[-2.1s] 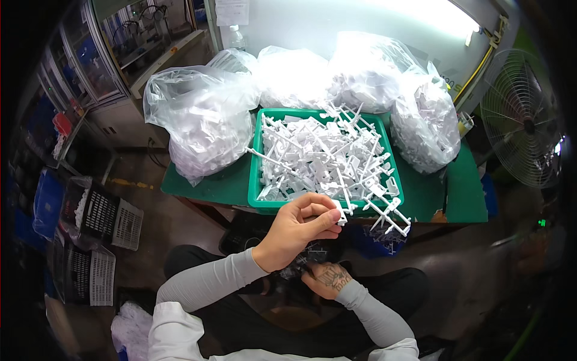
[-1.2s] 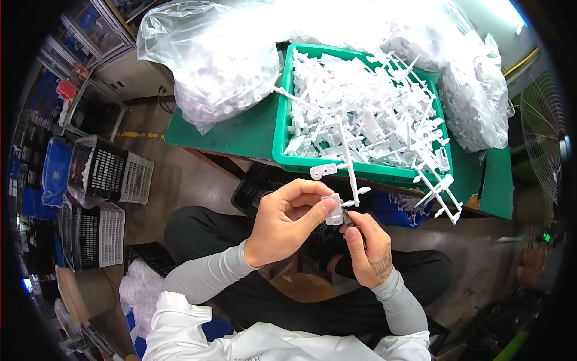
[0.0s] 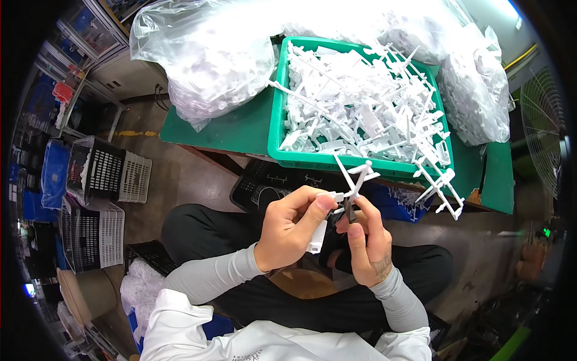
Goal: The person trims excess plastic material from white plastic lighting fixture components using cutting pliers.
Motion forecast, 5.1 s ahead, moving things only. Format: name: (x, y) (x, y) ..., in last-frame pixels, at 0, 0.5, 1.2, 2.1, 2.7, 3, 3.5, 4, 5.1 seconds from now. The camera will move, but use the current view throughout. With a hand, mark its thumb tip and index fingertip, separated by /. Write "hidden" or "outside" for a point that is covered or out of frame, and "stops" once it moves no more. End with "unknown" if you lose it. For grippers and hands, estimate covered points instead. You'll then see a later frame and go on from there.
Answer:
yellow-handled cutting pliers: (351, 213) (352, 213) (323, 231) (322, 229) (357, 206) (403, 214) (425, 216) (349, 222) (342, 219)
white plastic sprue with parts: (352, 182) (359, 188) (307, 212) hidden hidden hidden hidden hidden hidden
white plastic sprue with parts: hidden hidden hidden (331, 69) (287, 26) (352, 205) (380, 236) (344, 177) (344, 170)
left hand: (326, 201)/(333, 203) (331, 208)/(339, 208) outside (320, 45)/(325, 41) (263, 36)/(254, 26) (328, 200)/(329, 182) (341, 237)/(355, 240) (322, 204)/(317, 178) (321, 195)/(324, 184)
right hand: (351, 225)/(355, 195) (352, 224)/(355, 201) (322, 240)/(323, 225) (322, 239)/(326, 217) (342, 213)/(346, 206) (376, 230)/(393, 198) (391, 229)/(414, 203) (345, 228)/(345, 216) (338, 226)/(340, 218)

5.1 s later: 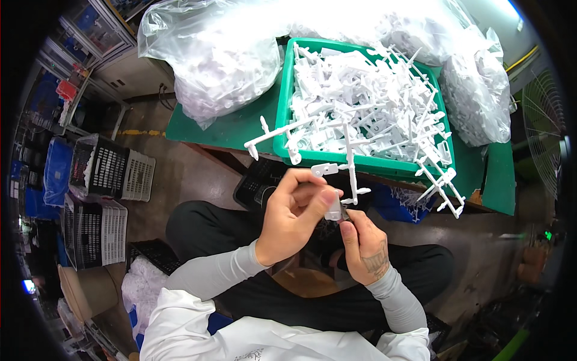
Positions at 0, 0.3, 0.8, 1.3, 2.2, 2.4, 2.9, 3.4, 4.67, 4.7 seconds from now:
yellow-handled cutting pliers: (346, 217) (346, 223) (353, 215) (350, 214) (324, 227) (333, 224) (403, 212) (380, 246) (349, 216) (349, 215)
white plastic sprue with parts: (349, 168) (343, 173) (360, 189) (363, 190) hidden hidden hidden hidden hidden hidden
white plastic sprue with parts: (278, 133) (278, 133) (278, 133) (278, 133) (278, 133) (278, 133) (390, 214) (355, 254) (361, 163) (363, 163)
left hand: (326, 192)/(330, 182) (314, 184)/(319, 185) (330, 206)/(336, 209) (332, 206)/(335, 206) outside (269, 61)/(255, 63) (340, 226)/(354, 219) (338, 215)/(344, 231) (335, 207)/(334, 188) (335, 207)/(334, 188)
right hand: (342, 224)/(344, 215) (342, 233)/(342, 221) (351, 226)/(356, 197) (347, 222)/(353, 200) (321, 236)/(328, 213) (328, 229)/(334, 216) (371, 220)/(382, 202) (351, 261)/(356, 250) (351, 222)/(347, 204) (351, 223)/(346, 205)

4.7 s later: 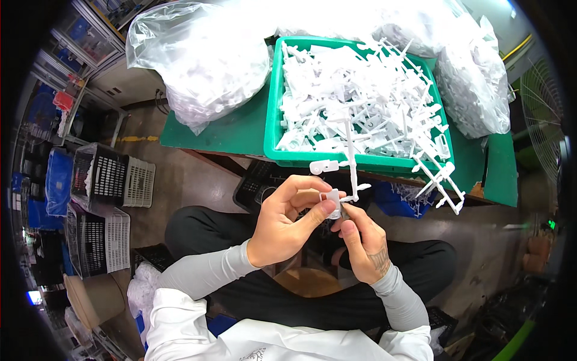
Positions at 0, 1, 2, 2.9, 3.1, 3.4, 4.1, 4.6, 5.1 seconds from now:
yellow-handled cutting pliers: (344, 215) (343, 216) (353, 216) (339, 223) (343, 221) (350, 216) (370, 203) (391, 196) (356, 203)
white plastic sprue with parts: (349, 163) (348, 166) (358, 193) hidden hidden hidden hidden hidden hidden
white plastic sprue with parts: hidden hidden hidden hidden hidden hidden (284, 55) (374, 176) (354, 152)
left hand: (328, 207)/(326, 188) (329, 208)/(325, 190) (329, 212)/(336, 216) outside outside (287, 25)/(270, 23) (274, 66)/(275, 58) (348, 203)/(351, 189) (337, 189)/(335, 176)
right hand: (346, 223)/(341, 204) (344, 224)/(339, 209) (350, 224)/(352, 197) (333, 232)/(345, 207) (332, 230)/(344, 204) (328, 230)/(336, 204) (368, 192)/(354, 185) (378, 195)/(380, 170) (355, 210)/(350, 190)

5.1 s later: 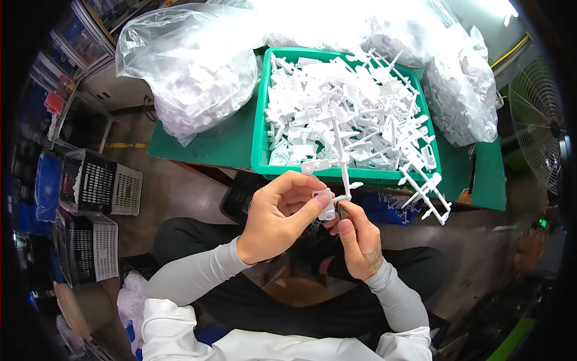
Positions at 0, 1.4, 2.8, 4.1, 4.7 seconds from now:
yellow-handled cutting pliers: (343, 214) (332, 221) (340, 220) (306, 238) hidden
white plastic sprue with parts: (341, 164) (337, 172) (348, 194) hidden hidden
left hand: (324, 202)/(322, 188) (309, 186)/(306, 173) (329, 212)/(333, 213) outside (328, 10)/(326, 11)
right hand: (342, 221)/(337, 201) (332, 227)/(328, 211) (342, 230)/(343, 201) (311, 252)/(317, 234) (314, 249)/(318, 236)

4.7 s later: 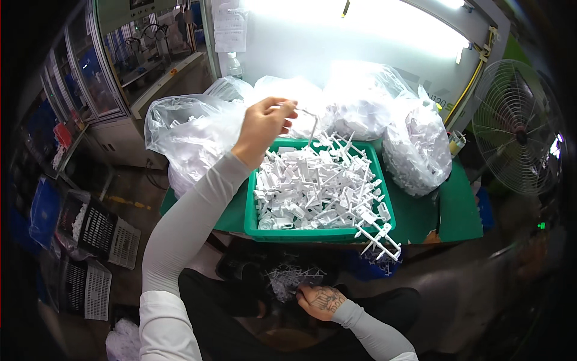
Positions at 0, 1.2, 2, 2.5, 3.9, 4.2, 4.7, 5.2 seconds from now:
yellow-handled cutting pliers: hidden (314, 269) (306, 275) (313, 269) (302, 286) hidden hidden hidden
white plastic sprue with parts: (305, 117) (313, 232) (306, 239) (316, 248) (295, 277) hidden hidden hidden
white plastic sprue with parts: (379, 240) (379, 240) (379, 240) (379, 240) (379, 240) (379, 240) (379, 240) (300, 119)
left hand: (297, 112)/(297, 110) (299, 259)/(298, 248) (288, 244)/(292, 245) (299, 259)/(301, 264) (188, 129)/(191, 129) (196, 73)/(196, 71) (366, 224)/(379, 207) (310, 112)/(307, 116)
right hand: (299, 298)/(303, 289) (314, 274)/(312, 267) (306, 280)/(306, 272) (317, 276)/(322, 251) (304, 296)/(306, 284) (309, 306)/(314, 298) (291, 304)/(292, 296) (294, 302)/(297, 291)

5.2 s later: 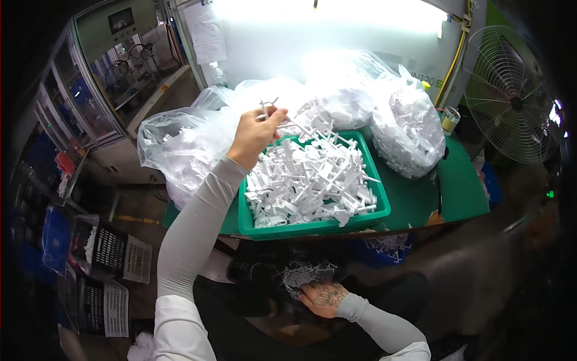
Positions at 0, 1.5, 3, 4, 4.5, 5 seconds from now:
yellow-handled cutting pliers: hidden (314, 259) (311, 261) (306, 280) stops
white plastic sprue with parts: (281, 117) (298, 220) (306, 236) (302, 268) hidden hidden
white plastic sprue with parts: hidden (275, 144) (275, 144) (275, 144) (275, 144) (263, 115)
left hand: (288, 110)/(288, 114) (293, 258)/(295, 243) (285, 249)/(290, 252) (177, 145)/(187, 149) (216, 95)/(212, 87) (259, 130)/(262, 131)
right hand: (300, 298)/(303, 287) (317, 265)/(312, 258) (314, 268)/(317, 245) (305, 286)/(307, 275) (302, 290)/(305, 269) (301, 285)/(305, 274)

